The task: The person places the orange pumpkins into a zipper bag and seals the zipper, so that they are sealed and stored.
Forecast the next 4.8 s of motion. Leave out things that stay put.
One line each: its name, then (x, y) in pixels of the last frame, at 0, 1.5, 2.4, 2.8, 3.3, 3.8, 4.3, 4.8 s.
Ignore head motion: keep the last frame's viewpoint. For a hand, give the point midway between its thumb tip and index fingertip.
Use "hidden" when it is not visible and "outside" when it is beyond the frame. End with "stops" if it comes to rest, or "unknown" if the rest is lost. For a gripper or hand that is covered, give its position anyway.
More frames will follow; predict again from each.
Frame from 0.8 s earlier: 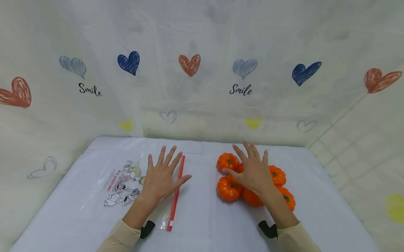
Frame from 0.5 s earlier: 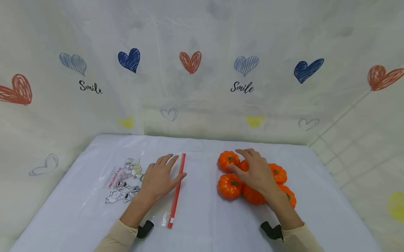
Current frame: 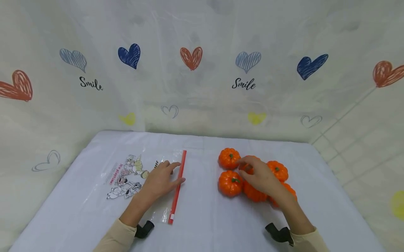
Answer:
small orange pumpkin: (230, 183) (225, 183) (221, 170) (217, 168) (211, 166) (207, 166) (200, 164) (195, 163)
right hand: (243, 169) (232, 184) (229, 171) (225, 169) (220, 167) (214, 167) (209, 165) (204, 163)

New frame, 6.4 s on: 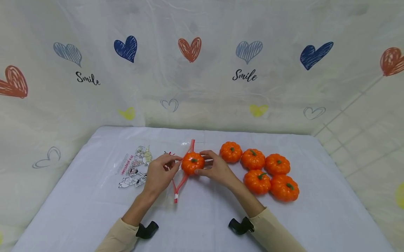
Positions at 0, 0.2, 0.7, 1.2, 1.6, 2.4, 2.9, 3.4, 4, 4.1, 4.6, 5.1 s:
small orange pumpkin: (193, 164) (192, 163) (192, 164) (191, 164) (190, 163) (188, 161) (187, 158) (187, 157) (184, 157) (183, 157) (181, 157) (180, 157)
right hand: (202, 162) (202, 162) (202, 164) (201, 163) (202, 163) (199, 160) (198, 158) (198, 156) stops

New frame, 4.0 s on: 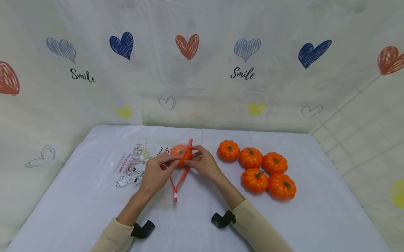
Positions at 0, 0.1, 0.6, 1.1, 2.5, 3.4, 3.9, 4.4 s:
right hand: (192, 156) (191, 155) (190, 156) (192, 156) (223, 146) (236, 143) (239, 143) (240, 145)

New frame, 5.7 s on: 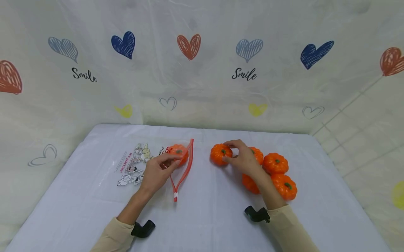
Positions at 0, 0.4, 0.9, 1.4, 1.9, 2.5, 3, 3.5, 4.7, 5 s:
small orange pumpkin: (221, 155) (218, 156) (217, 156) (217, 155) (212, 155) (211, 157) (210, 157) (210, 154) (199, 160) (198, 161)
right hand: (230, 152) (227, 152) (225, 154) (225, 154) (223, 156) (219, 157) (219, 158) (219, 155) (208, 160) (207, 162)

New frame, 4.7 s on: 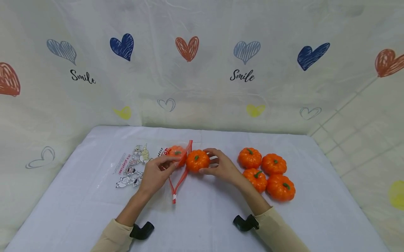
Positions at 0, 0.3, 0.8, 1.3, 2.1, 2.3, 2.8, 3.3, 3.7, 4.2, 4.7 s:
small orange pumpkin: (198, 161) (197, 162) (195, 164) (194, 165) (191, 164) (190, 164) (189, 164) (188, 163) (186, 161) (185, 159) (183, 158)
right hand: (207, 161) (205, 163) (204, 164) (204, 167) (199, 166) (199, 166) (197, 165) (195, 163) (195, 160) (196, 160) (193, 158)

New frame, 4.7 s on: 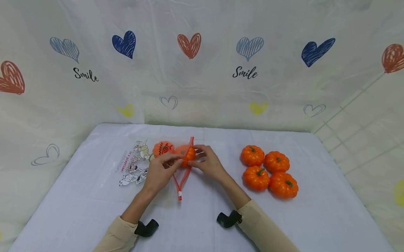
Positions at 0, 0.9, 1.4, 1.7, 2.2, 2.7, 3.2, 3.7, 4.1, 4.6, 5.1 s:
right hand: (195, 155) (201, 155) (213, 150) (220, 147) (230, 142) (242, 139) (248, 139) (260, 140) (265, 143) (264, 147) (262, 149)

